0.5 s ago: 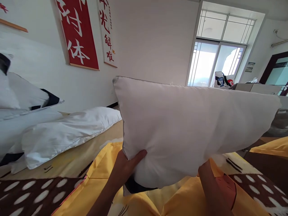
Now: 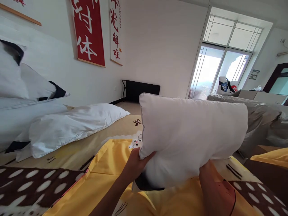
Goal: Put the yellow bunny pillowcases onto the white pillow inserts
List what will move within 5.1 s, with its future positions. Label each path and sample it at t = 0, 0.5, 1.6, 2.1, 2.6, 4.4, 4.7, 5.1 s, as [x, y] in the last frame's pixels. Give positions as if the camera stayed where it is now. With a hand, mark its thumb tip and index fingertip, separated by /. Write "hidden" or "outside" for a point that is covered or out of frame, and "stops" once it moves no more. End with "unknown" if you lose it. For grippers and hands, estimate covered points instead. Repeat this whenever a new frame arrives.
white pillow insert: [189, 137] [184, 150] [207, 166] [224, 178] [212, 164] [207, 147] [210, 148] [207, 143]
left hand: [155, 152]/[151, 157] [152, 163]/[163, 158] [176, 204]/[175, 203] [177, 213]/outside [154, 179]/[154, 183] [141, 160]/[144, 164] stops

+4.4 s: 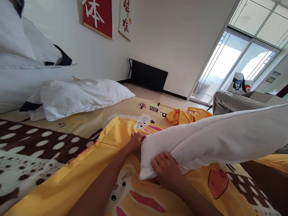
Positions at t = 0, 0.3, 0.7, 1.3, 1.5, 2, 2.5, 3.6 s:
white pillow insert: [212, 139] [214, 141] [212, 136] [197, 131] [195, 130] [194, 131] [191, 129] [194, 126]
left hand: [145, 140]/[147, 143] [145, 139]/[145, 143] [145, 139]/[144, 142] [141, 154]/[153, 135] [155, 157]/[153, 133] [153, 146]/[155, 137] [154, 143]/[157, 139] [161, 149]/[175, 144]
right hand: [153, 171]/[156, 168] [155, 170]/[155, 167] [154, 160]/[153, 161] [157, 147]/[157, 142] [158, 143]/[157, 137] [158, 146]/[158, 138] [170, 163]/[160, 138] [198, 151]/[190, 139]

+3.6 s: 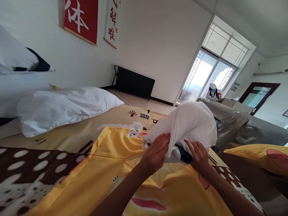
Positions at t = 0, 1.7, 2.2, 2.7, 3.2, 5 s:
white pillow insert: [187, 129] [188, 147] [190, 150] [194, 156] [192, 156] [219, 170]
left hand: [163, 150]/[176, 143] [150, 141]/[147, 147] [151, 140]/[148, 146] [155, 140]/[152, 145] [156, 141]/[154, 146] unknown
right hand: [191, 149]/[184, 140] [157, 136]/[158, 138] [159, 137]/[165, 146] [169, 140]/[165, 144] [165, 151]/[163, 145] [177, 158]/[178, 157]

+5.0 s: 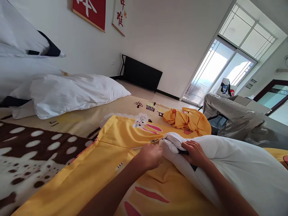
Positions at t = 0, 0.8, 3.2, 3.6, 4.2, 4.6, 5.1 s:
white pillow insert: [227, 171] [233, 177] [208, 158] [211, 161] [213, 162] [214, 166] [218, 171]
right hand: [181, 153]/[183, 152] [173, 166]/[178, 145] [175, 144]/[172, 141] [187, 142]/[182, 139] [182, 142]/[177, 140] [174, 151]/[170, 146] [174, 161]/[170, 153]

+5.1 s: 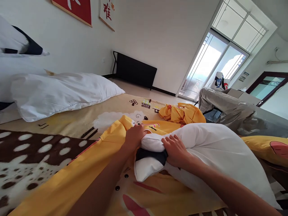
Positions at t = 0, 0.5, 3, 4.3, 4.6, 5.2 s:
white pillow insert: [209, 159] [214, 167] [218, 162] [205, 162] [216, 165] hidden
yellow bunny pillowcase: [128, 171] [117, 166] [153, 162] [125, 150] [123, 154] [140, 148]
left hand: [146, 130]/[143, 131] [152, 126]/[149, 129] [181, 140]/[183, 137] [151, 135]/[150, 135] [159, 116]/[159, 115] [205, 134]/[204, 131]
right hand: [169, 154]/[164, 147] [158, 166]/[158, 168] [161, 132]/[161, 126] [179, 126]/[178, 126] [183, 133]/[180, 134] unknown

